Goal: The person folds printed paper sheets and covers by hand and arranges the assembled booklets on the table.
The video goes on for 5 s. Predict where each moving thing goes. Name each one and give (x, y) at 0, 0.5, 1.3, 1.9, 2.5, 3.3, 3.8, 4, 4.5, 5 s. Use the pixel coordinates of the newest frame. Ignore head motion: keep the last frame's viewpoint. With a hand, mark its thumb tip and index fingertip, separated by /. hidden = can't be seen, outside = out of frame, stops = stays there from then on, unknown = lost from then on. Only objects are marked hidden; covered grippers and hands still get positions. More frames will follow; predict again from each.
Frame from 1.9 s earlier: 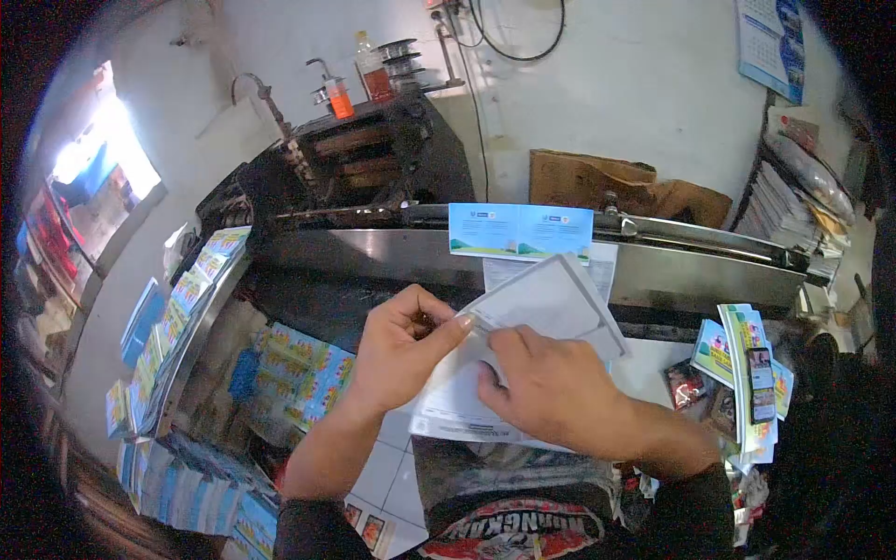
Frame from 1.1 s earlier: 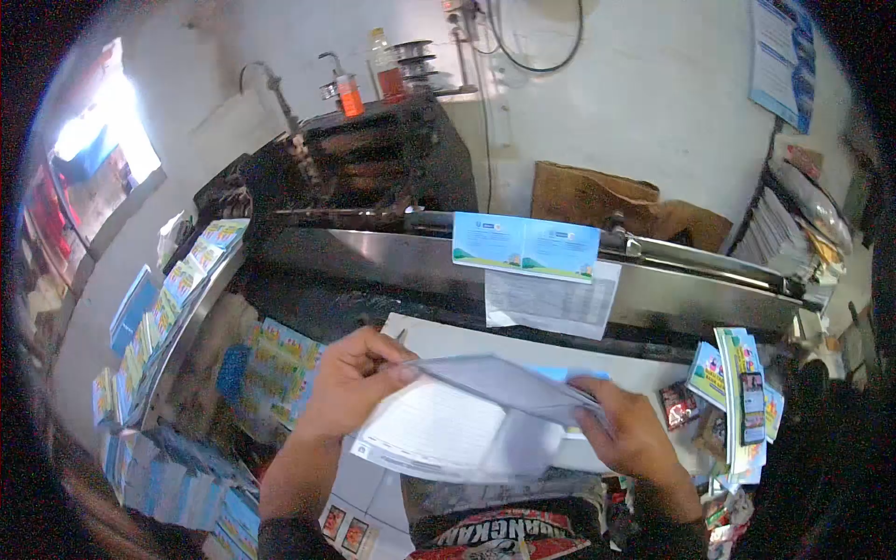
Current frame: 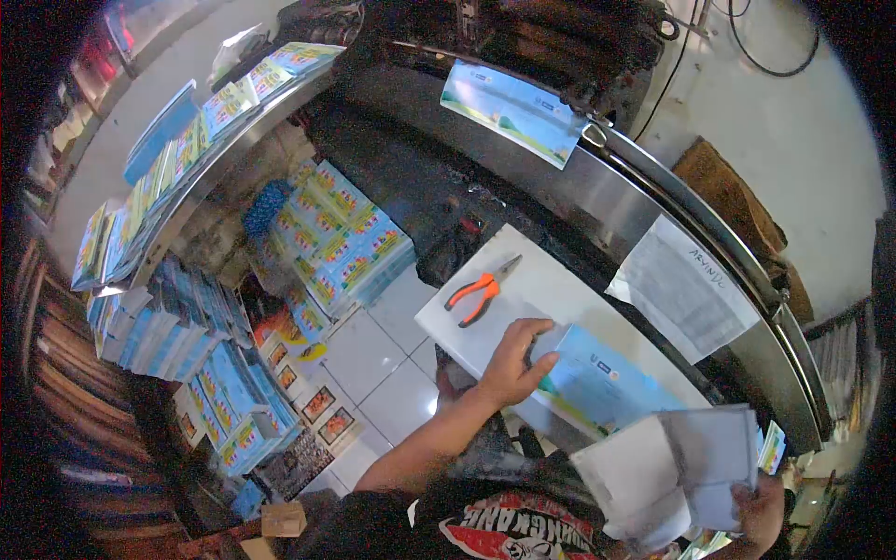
blue printed booklet: (669, 473) (731, 170) (520, 114) stops
bundle of colourful booklets: (92, 245) (92, 245) (92, 245) (54, 203) (276, 46) (308, 56) (308, 56) (308, 56) (308, 56) hidden
blue printed booklet: (605, 384) (605, 384) (605, 384) (605, 384) (605, 384) (605, 384) (607, 404) (608, 405) (611, 405) (627, 414)
left hand: (555, 359)/(549, 327) (554, 361)/(552, 327) (67, 284)/(74, 301) (47, 247)/(46, 246) (280, 49)/(281, 54) (542, 345)/(542, 326) (547, 336)/(556, 328) (527, 332)/(541, 321) (492, 362)/(505, 341) (592, 475)/(603, 443)
right hand: (733, 505)/(736, 490) (750, 227)/(755, 194) (692, 325)/(705, 309) (602, 268)/(605, 253) (697, 339)/(705, 326) (610, 481)/(640, 436) (602, 464)/(638, 419) (598, 470)/(638, 421) (601, 458)/(635, 421) (659, 440)/(657, 411)

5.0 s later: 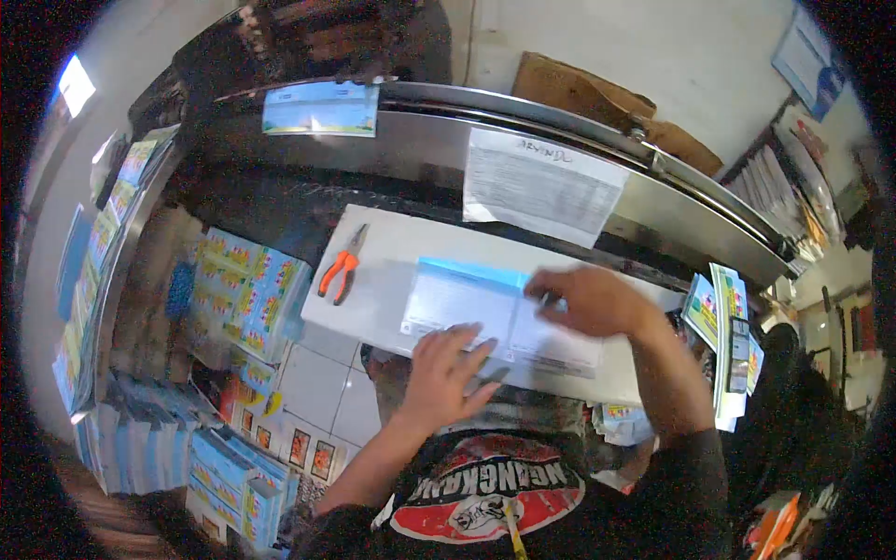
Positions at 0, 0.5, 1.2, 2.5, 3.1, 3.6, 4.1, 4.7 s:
blue printed booklet: (504, 311) (525, 271) (514, 125) (514, 125) (514, 125) (514, 125) hidden hidden
blue printed booklet: hidden hidden (509, 306) (501, 109) (296, 115) stops
blue printed booklet: hidden hidden hidden (509, 304) (474, 303) (505, 133) (322, 112) (322, 112)
left hand: (496, 383)/(487, 346) (507, 369)/(507, 340) (443, 359)/(427, 332) (421, 303)/(392, 266) (411, 301)/(404, 264) (425, 300)/(409, 263) (423, 301)/(408, 263) (415, 304)/(407, 261)
right hand: (541, 319)/(529, 293) (547, 236)/(540, 219) (509, 249)/(509, 223) (526, 135)/(509, 120) (537, 338)/(530, 307) (593, 109)/(578, 85) (517, 216)/(511, 204) (512, 371)/(504, 304)

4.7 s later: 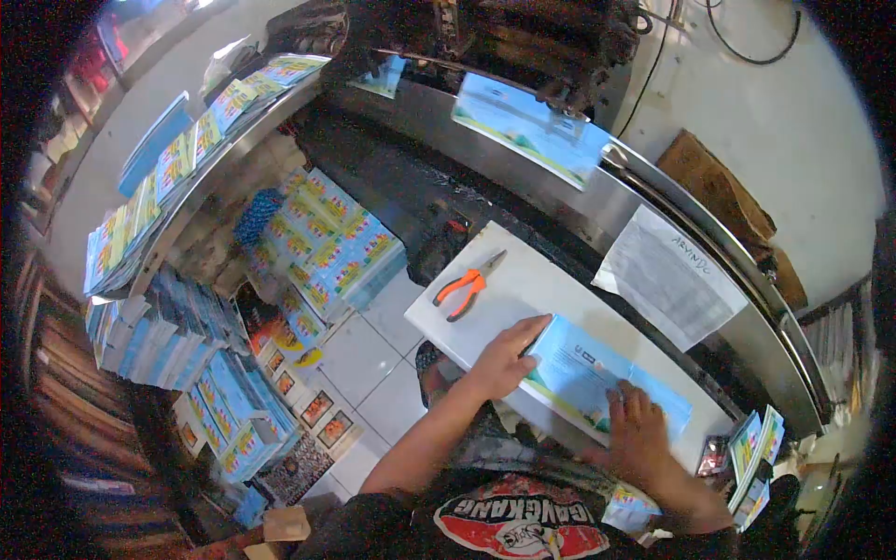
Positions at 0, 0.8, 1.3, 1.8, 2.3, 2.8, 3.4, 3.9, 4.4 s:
blue printed booklet: (605, 384) (675, 171) (662, 215) stops
left hand: (539, 364)/(547, 317) (540, 352)/(543, 318) (441, 41)/(421, 40) outside outside outside outside outside/(769, 556) (555, 402)/(541, 369)
right hand: (593, 453)/(617, 395) (694, 214)/(687, 183) (619, 386)/(642, 347) (608, 398)/(640, 349) (616, 396)/(645, 350) (616, 390)/(643, 343) (632, 391)/(657, 347) unknown

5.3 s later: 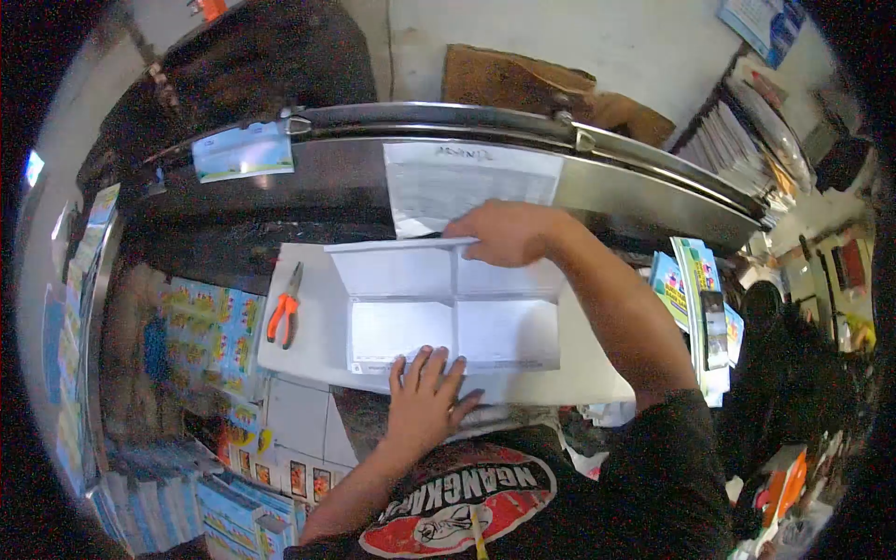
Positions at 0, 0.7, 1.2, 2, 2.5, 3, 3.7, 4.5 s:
blue printed booklet: (451, 297) (422, 137) (422, 137) (422, 137) (422, 137) (422, 137) hidden hidden
blue printed booklet: hidden (414, 331) (380, 345) (309, 23) (193, 179) stops
blue printed booklet: hidden hidden hidden (409, 332) (404, 333) (407, 231) (364, 147) (364, 147)
blue printed booklet: hidden hidden hidden hidden hidden (401, 336) (380, 342) (333, 74)
left hand: (474, 400)/(460, 366) (364, 355)/(340, 307) (319, 361)/(326, 305) (337, 344)/(323, 302) stops
right hand: (472, 255)/(452, 242) (455, 218)/(443, 198) (475, 348)/(472, 319) (449, 57)/(420, 26) (463, 382)/(452, 336) (526, 171)/(511, 143) (451, 323)/(452, 292) (508, 45)/(484, 18)

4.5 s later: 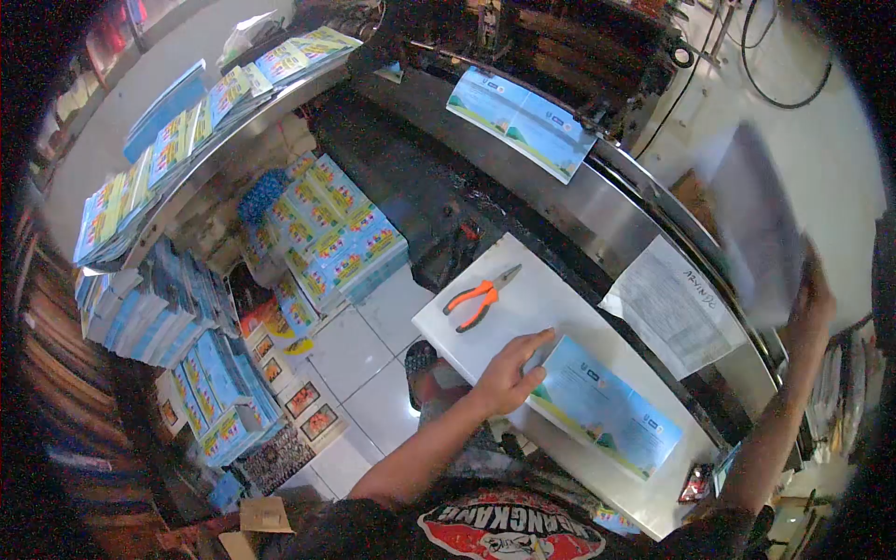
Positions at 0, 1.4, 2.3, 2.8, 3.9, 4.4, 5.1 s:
blue printed booklet: (756, 224) (518, 122) (518, 122) (518, 122) hidden hidden hidden
blue printed booklet: (606, 406) (750, 225) (646, 214) (646, 214) (646, 214) hidden hidden
blue printed booklet: hidden (604, 407) (602, 404) (752, 247) (508, 102) stops
blue printed booklet: hidden hidden hidden (607, 410) (607, 404) (771, 221) (522, 121)
left hand: (544, 372)/(547, 332) (546, 371)/(548, 334) (551, 386)/(555, 340) (560, 383)/(560, 341) (545, 370)/(551, 339) stops
right hand: (804, 275)/(804, 240) (790, 267)/(797, 235) (619, 453)/(629, 428) (792, 309)/(799, 274) (671, 407)/(671, 389) (801, 273)/(805, 242) (602, 463)/(624, 430)

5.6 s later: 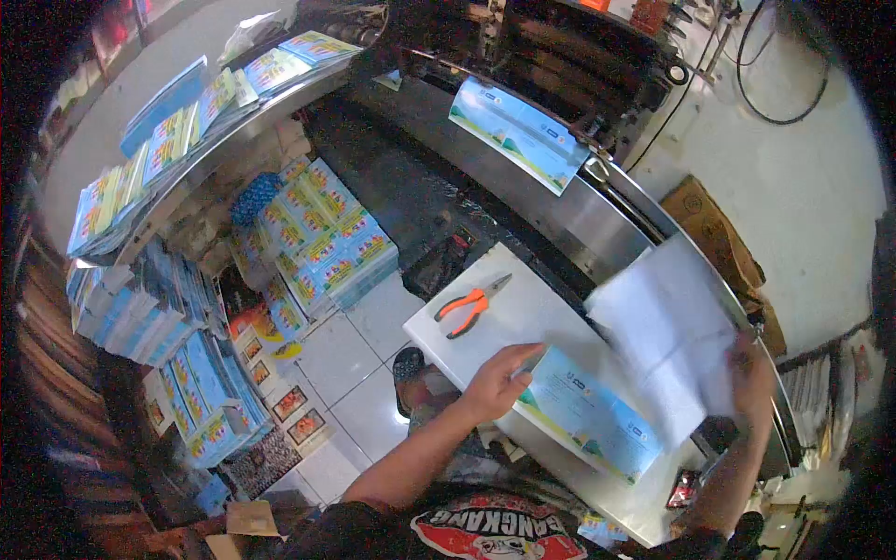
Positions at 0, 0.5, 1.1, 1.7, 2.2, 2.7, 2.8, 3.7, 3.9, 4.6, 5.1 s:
blue printed booklet: (669, 336) (666, 253) (514, 134) (514, 134) (514, 134) (514, 134) (514, 134) hidden hidden hidden hidden
blue printed booklet: (588, 414) (588, 414) (595, 409) (716, 158) (497, 135) (497, 135) (497, 135) (497, 135) (497, 135) hidden hidden
blue printed booklet: hidden hidden hidden (597, 400) (566, 410) (578, 405) (645, 362) (513, 131) stops
blue printed booklet: hidden hidden hidden hidden hidden hidden (573, 417) (585, 409) (587, 410) (711, 191) (666, 254)
left hand: (523, 377)/(538, 346) (533, 377)/(540, 348) (529, 378)/(542, 345) (538, 362)/(542, 337) (535, 372)/(538, 344) stops
right hand: (732, 357)/(741, 332) (675, 306)/(668, 282) (610, 459)/(617, 436) (734, 233)/(738, 201) (607, 410)/(616, 390) (658, 412)/(658, 403) (720, 369)/(722, 354) (586, 457)/(605, 428) (590, 469)/(602, 444) (723, 246)/(724, 220) (583, 457)/(608, 425)

